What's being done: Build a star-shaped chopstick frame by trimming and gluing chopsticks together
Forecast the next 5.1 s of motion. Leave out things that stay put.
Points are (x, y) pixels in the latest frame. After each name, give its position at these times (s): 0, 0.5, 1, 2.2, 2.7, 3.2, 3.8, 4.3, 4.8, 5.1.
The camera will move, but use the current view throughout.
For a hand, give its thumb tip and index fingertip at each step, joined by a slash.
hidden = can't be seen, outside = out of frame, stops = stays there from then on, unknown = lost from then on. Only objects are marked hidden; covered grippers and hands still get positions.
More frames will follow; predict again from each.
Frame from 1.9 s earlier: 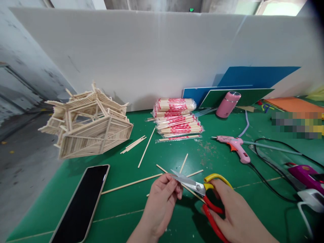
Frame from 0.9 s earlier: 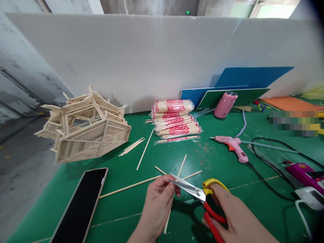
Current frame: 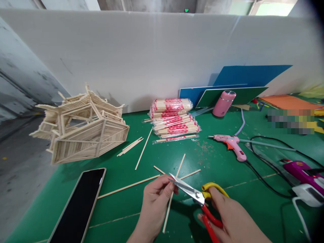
red and yellow handled scissors: (202, 200) (203, 197) (204, 198) (205, 202) (204, 201) (203, 200) (204, 203) (203, 203) (213, 167) (213, 167)
left hand: (174, 184)/(177, 187) (178, 185)/(176, 185) (176, 187)/(178, 186) (176, 188)/(180, 190) (176, 188)/(179, 196) (175, 188)/(178, 188) (175, 188)/(179, 190) (174, 188)/(177, 194) (182, 187)/(181, 191) (182, 182)/(180, 189)
right hand: (203, 214)/(204, 200) (205, 215)/(206, 198) (207, 216)/(207, 200) (203, 219)/(207, 204) (204, 217)/(207, 206) (204, 221)/(205, 203) (204, 225)/(206, 208) (202, 223)/(204, 207) (215, 177)/(218, 171) (217, 175)/(217, 168)

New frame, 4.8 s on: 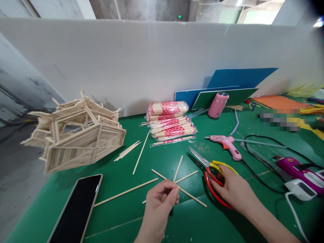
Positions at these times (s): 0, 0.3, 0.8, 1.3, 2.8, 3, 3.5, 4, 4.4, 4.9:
red and yellow handled scissors: (210, 167) (210, 167) (210, 167) (210, 167) (210, 167) (210, 167) (210, 167) (210, 167) (210, 167) (208, 185)
tiny cut chopstick piece: (178, 188) (178, 184) (186, 189) (187, 189) (182, 189) (183, 188) (184, 189) (181, 188) (167, 177) (176, 175)
left hand: (179, 189)/(179, 193) (179, 184)/(178, 191) (187, 190)/(184, 198) (186, 189)/(185, 196) (182, 189)/(180, 193) (182, 187)/(181, 193) (184, 190)/(185, 194) (179, 187)/(180, 193) (166, 176)/(167, 183) (175, 174)/(176, 181)
right hand: (212, 177)/(215, 172) (214, 175)/(214, 168) (191, 191)/(184, 190) (192, 185)/(188, 188) (210, 176)/(205, 171) (209, 185)/(204, 180) (189, 193)/(181, 191) (203, 183)/(197, 175) (222, 173)/(221, 172) (219, 203)/(209, 180)

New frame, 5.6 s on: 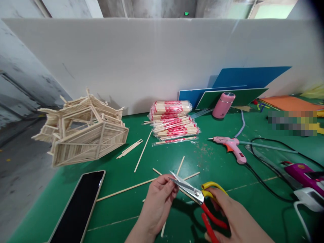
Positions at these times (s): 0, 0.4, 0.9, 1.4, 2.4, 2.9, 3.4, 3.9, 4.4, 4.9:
red and yellow handled scissors: (202, 198) (203, 199) (203, 199) (202, 197) (201, 196) (200, 196) (200, 198) (208, 187) (196, 176) (182, 180)
left hand: (176, 181)/(175, 182) (178, 184)/(176, 184) (177, 183)/(176, 184) (176, 182)/(175, 183) (174, 183)/(173, 183) (175, 183)/(173, 185) (176, 185)/(175, 189) (176, 182)/(175, 188) (182, 186)/(181, 188) (174, 177)/(174, 177)
right hand: (212, 227)/(203, 194) (209, 221)/(205, 197) (209, 221)/(206, 204) (210, 218)/(206, 199) (204, 214)/(204, 200) (202, 216)/(206, 202) (202, 212)/(206, 205) (205, 201)/(209, 193) (206, 189)/(205, 171) (213, 201)/(208, 201)

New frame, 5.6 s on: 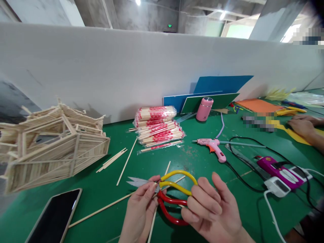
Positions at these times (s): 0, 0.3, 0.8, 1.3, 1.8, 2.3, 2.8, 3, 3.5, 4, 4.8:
red and yellow handled scissors: (163, 190) (159, 187) (184, 181) (180, 187) (181, 190) (210, 171) (193, 178) (197, 179) (193, 177) (190, 184) (185, 185)
tiny cut chopstick piece: hidden hidden (156, 187) (164, 195) hidden hidden hidden hidden (170, 191) stops
left hand: (157, 185)/(157, 184) (154, 183)/(154, 184) (155, 188)/(155, 190) (165, 196)/(166, 202) (171, 181)/(172, 176) unknown
right hand: (212, 174)/(216, 203) (185, 198)/(178, 184) (180, 195)/(179, 181) (165, 203)/(171, 189) (165, 211)/(171, 193) (196, 183)/(199, 178) (177, 192)/(183, 181) (177, 194)/(185, 180) (174, 190)/(181, 179) (173, 194)/(181, 181) (171, 196)/(177, 185)

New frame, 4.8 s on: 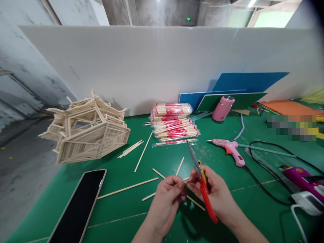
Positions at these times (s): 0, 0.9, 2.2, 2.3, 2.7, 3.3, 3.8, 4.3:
red and yellow handled scissors: (201, 180) (200, 193) (201, 194) (201, 194) (200, 190) (198, 188) (199, 192) (200, 194)
tiny cut chopstick piece: (185, 182) (173, 176) hidden hidden (174, 177) (173, 173) (173, 176) hidden
left hand: (184, 182)/(183, 187) (174, 176)/(174, 176) (176, 178)/(175, 177) (175, 178)/(174, 177) (176, 177)/(176, 176) (174, 174)/(174, 173) (174, 177)/(175, 176) (177, 178)/(176, 178)
right hand: (188, 188)/(193, 178) (200, 210)/(200, 193) (201, 211)/(203, 195) (201, 209)/(204, 192) (201, 204)/(204, 189) (197, 200)/(200, 193) (198, 209)/(200, 194) (197, 211)/(202, 197)

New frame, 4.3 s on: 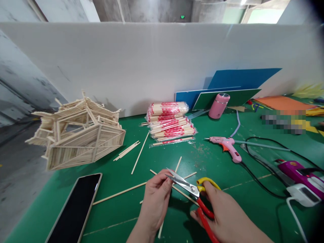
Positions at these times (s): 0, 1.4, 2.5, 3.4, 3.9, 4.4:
red and yellow handled scissors: (198, 193) (206, 164) stops
tiny cut chopstick piece: hidden (180, 179) (178, 207) (186, 206) (184, 202) (184, 206)
left hand: (174, 179)/(173, 179) (178, 179)/(178, 179) (175, 212)/(183, 213) (188, 207)/(185, 210) (186, 206)/(184, 205) (186, 207)/(184, 208)
right hand: (195, 211)/(200, 196) (181, 187)/(177, 181) (230, 154)/(233, 146) (191, 210)/(184, 208) (189, 205)/(185, 204) (189, 208)/(182, 205)

